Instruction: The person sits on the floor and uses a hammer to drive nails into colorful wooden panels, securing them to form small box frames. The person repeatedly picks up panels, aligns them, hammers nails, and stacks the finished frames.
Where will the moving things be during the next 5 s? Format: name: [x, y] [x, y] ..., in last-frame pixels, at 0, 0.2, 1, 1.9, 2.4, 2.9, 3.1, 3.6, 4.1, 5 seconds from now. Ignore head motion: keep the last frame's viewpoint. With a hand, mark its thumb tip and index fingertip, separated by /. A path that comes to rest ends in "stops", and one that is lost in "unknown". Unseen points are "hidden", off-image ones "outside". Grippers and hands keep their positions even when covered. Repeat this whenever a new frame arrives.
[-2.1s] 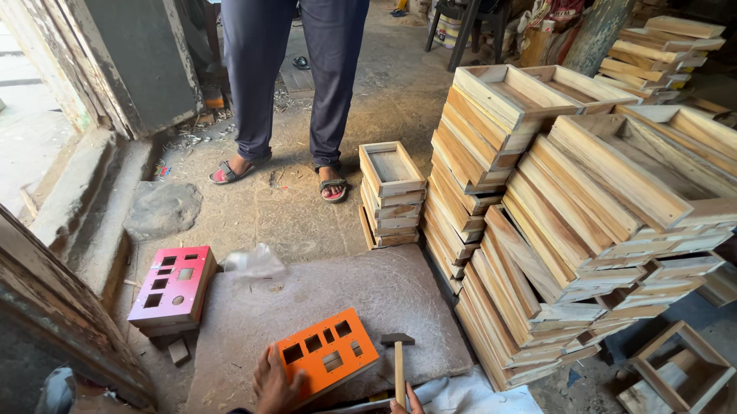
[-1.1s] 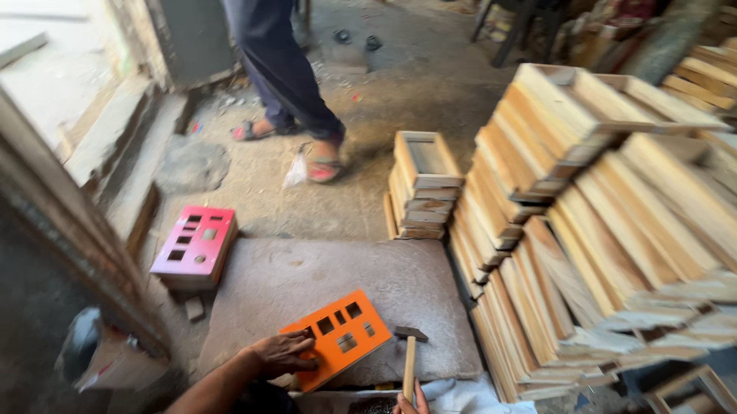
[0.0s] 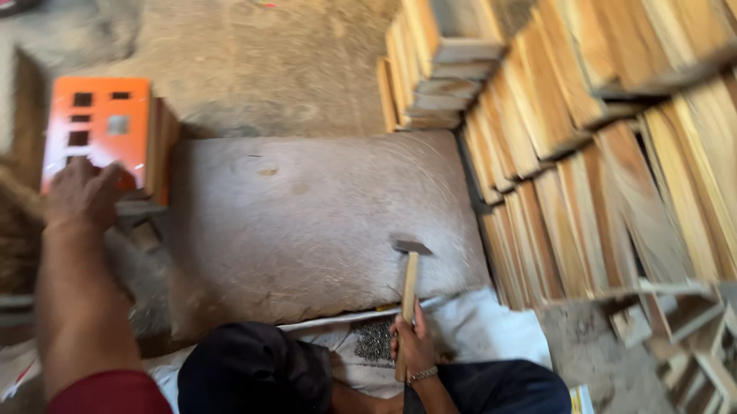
hammer with wooden handle: [409, 301] [404, 298] [404, 293] [401, 296] [405, 299] [440, 258] [414, 279] [391, 352] [347, 310] [424, 290]
shallow wooden box frame: [458, 23] [458, 23] [468, 33] [309, 265] [307, 257] [306, 252] [307, 252] [311, 250] [366, 236] [326, 264]
left hand: [110, 188]/[117, 170] [143, 165]/[141, 143] [429, 74]/[421, 49] [316, 238]/[306, 220] [300, 256]/[302, 233] [303, 244]/[303, 229] [303, 244]/[303, 226] [282, 269]/[242, 244] [324, 254]/[308, 241] [269, 312]/[232, 294]
right hand: [397, 317]/[412, 295] [394, 316]/[410, 295] [396, 315]/[408, 292] [398, 310]/[394, 301] [396, 315]/[406, 291] [419, 306]/[437, 275] [407, 323]/[420, 289] [394, 396]/[401, 357] [359, 358]/[359, 329] [417, 312]/[424, 285]

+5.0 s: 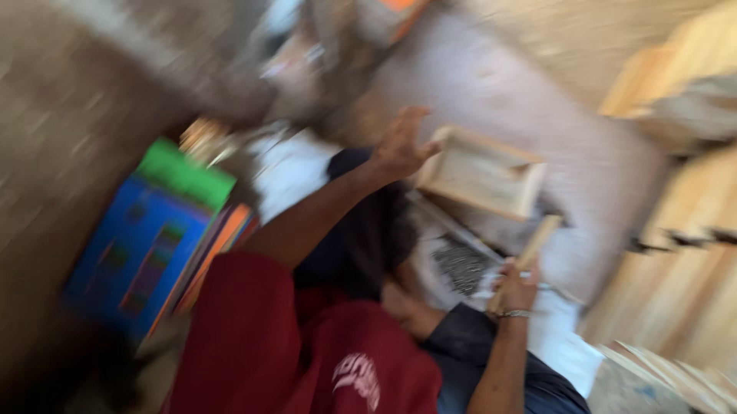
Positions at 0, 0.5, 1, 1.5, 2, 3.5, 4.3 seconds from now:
hammer with wooden handle: [530, 253] [512, 250] [520, 249] [535, 243] [543, 240] stops
blue panel with cutouts: [138, 255] [98, 288] [203, 212] [496, 153] [486, 163] [490, 155] [481, 155]
left hand: [435, 146]/[423, 113] [179, 273]/[144, 262] [238, 231]/[215, 215] [503, 202]/[507, 189] [459, 129]/[456, 109] [443, 133]/[443, 135] [446, 153]/[448, 149]
right hand: [512, 261]/[532, 250] [489, 263]/[519, 253] [497, 264]/[527, 253] [511, 260]/[541, 252] [511, 219]/[541, 196] [511, 193]/[525, 184] [534, 243]/[542, 236]

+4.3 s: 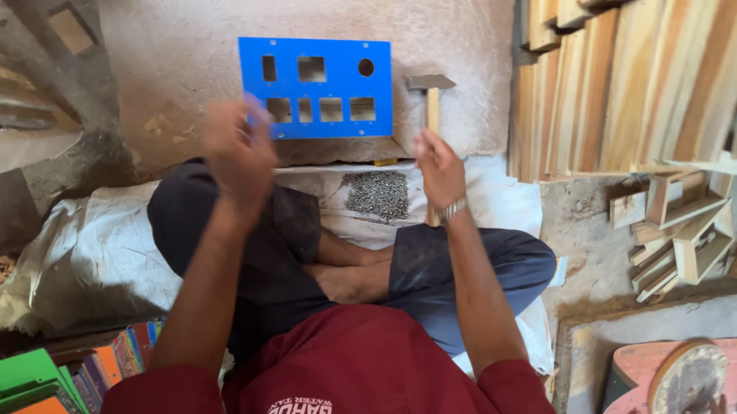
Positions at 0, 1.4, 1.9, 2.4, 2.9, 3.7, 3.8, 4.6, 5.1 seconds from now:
shallow wooden box frame: [318, 95] [318, 95] [318, 95] [318, 95] [318, 95] [318, 95] [318, 95] [316, 79] [321, 82]
blue panel with cutouts: [317, 89] [317, 89] [317, 89] [317, 89] [317, 89] [317, 89] [317, 89] [316, 73] [320, 77]
small metal nail: hidden hidden hidden hidden hidden hidden [334, 11] [353, 13] hidden
left hand: [262, 126]/[261, 122] [367, 211]/[366, 205] [362, 210]/[366, 206] [365, 210]/[367, 208] [362, 211]/[367, 207] [340, 46]/[338, 43] [346, 12]/[346, 3] [353, 10]/[352, 2] [344, 52]/[342, 48]
right hand: [420, 148]/[425, 131] [428, 178]/[436, 165] [428, 178]/[436, 166] [427, 179]/[434, 166] [427, 179]/[435, 167] [381, 140]/[388, 112] [375, 136]/[381, 107] [369, 133]/[381, 108] [420, 163]/[435, 139]

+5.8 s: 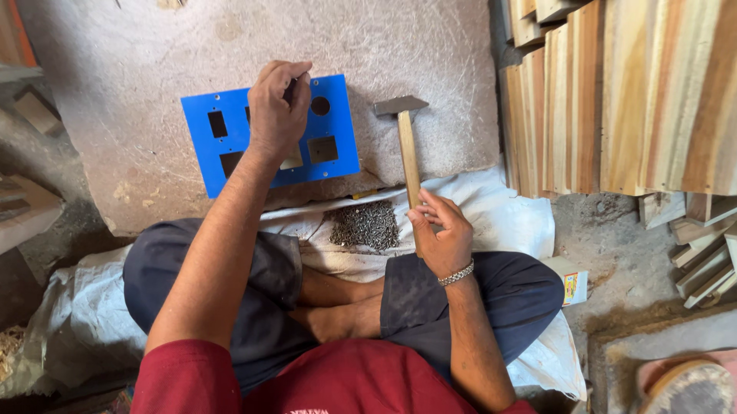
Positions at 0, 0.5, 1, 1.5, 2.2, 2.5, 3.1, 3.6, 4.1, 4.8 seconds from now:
hammer with wooden handle: [410, 160] [412, 168] [411, 176] [409, 173] [374, 140] [380, 132] [423, 71] [431, 106] [414, 101] [428, 187]
left hand: [308, 78]/[309, 70] [317, 87]/[319, 83] [317, 94]/[321, 85] [316, 93]/[310, 65] [318, 97]/[283, 43] [319, 95]/[281, 42] [302, 96]/[270, 40] [297, 95]/[277, 51] [299, 94]/[283, 54] [319, 116]/[306, 87]
right hand: [412, 213]/[423, 189] [404, 216]/[431, 185] [405, 214]/[401, 194] [395, 212]/[413, 179] [371, 193]/[380, 153] [378, 191]/[387, 152] [403, 178]/[417, 141] [404, 187]/[422, 153] [380, 180]/[392, 148] [411, 218]/[428, 188]

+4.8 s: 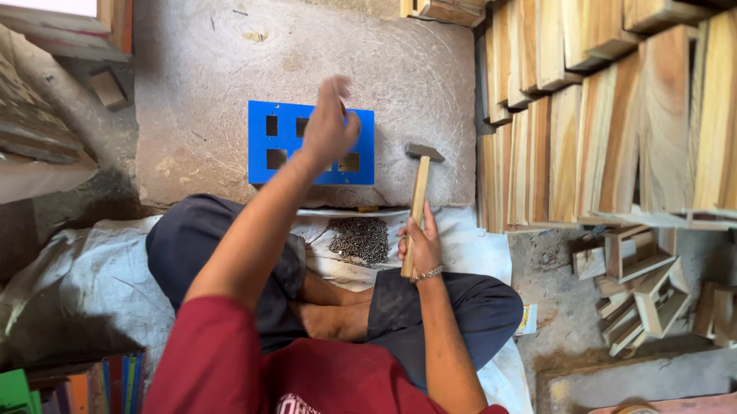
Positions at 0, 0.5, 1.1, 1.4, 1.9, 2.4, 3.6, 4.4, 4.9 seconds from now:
hammer with wooden handle: [417, 205] [416, 202] [417, 196] [420, 193] [419, 191] [326, 141] [305, 130] [414, 152] [316, 103]
left hand: [351, 123]/[347, 98] [354, 251]/[353, 251] [295, 136]/[296, 130] [270, 92]/[271, 88] [276, 97]/[277, 95] [269, 100]/[257, 70] [268, 100]/[225, 57] [256, 105]/[226, 61] [254, 104]/[234, 69]
right hand: [408, 219]/[422, 199] [407, 219]/[422, 199] [409, 214]/[424, 194] [412, 213]/[427, 193] [408, 214]/[426, 191] [330, 190]/[340, 155] [321, 178]/[321, 140] [381, 154]/[406, 130] [313, 167]/[314, 136]

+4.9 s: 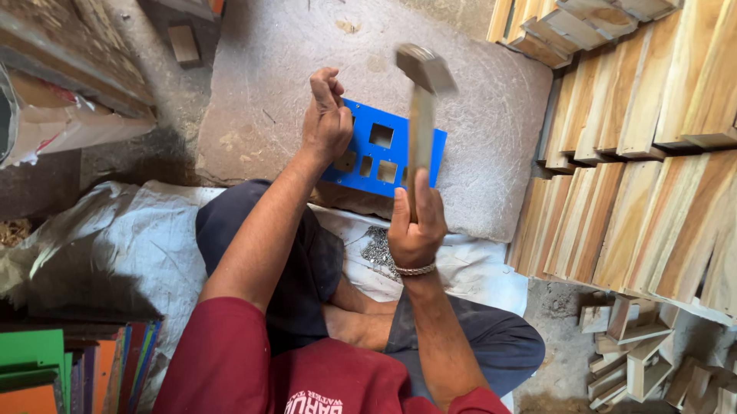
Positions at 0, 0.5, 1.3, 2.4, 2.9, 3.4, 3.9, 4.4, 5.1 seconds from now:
hammer with wooden handle: [420, 136] [414, 223] [475, 214] [445, 233] [448, 230] [448, 229] [447, 230] [458, 201] [456, 183]
left hand: [336, 109]/[331, 72] [343, 107]/[342, 76] [346, 161]/[334, 137] [384, 267]/[383, 266] [409, 229]/[411, 226] [425, 129]/[430, 124] [426, 135]/[431, 131] [422, 136]/[433, 121] [419, 135]/[420, 93]
right hand: [395, 194]/[411, 168] [399, 271]/[421, 241] [446, 245]/[474, 222] [434, 252]/[447, 231] [437, 251]/[450, 229] [437, 249]/[449, 228] [436, 251]/[450, 231] [441, 244]/[465, 221] [438, 225]/[461, 200]

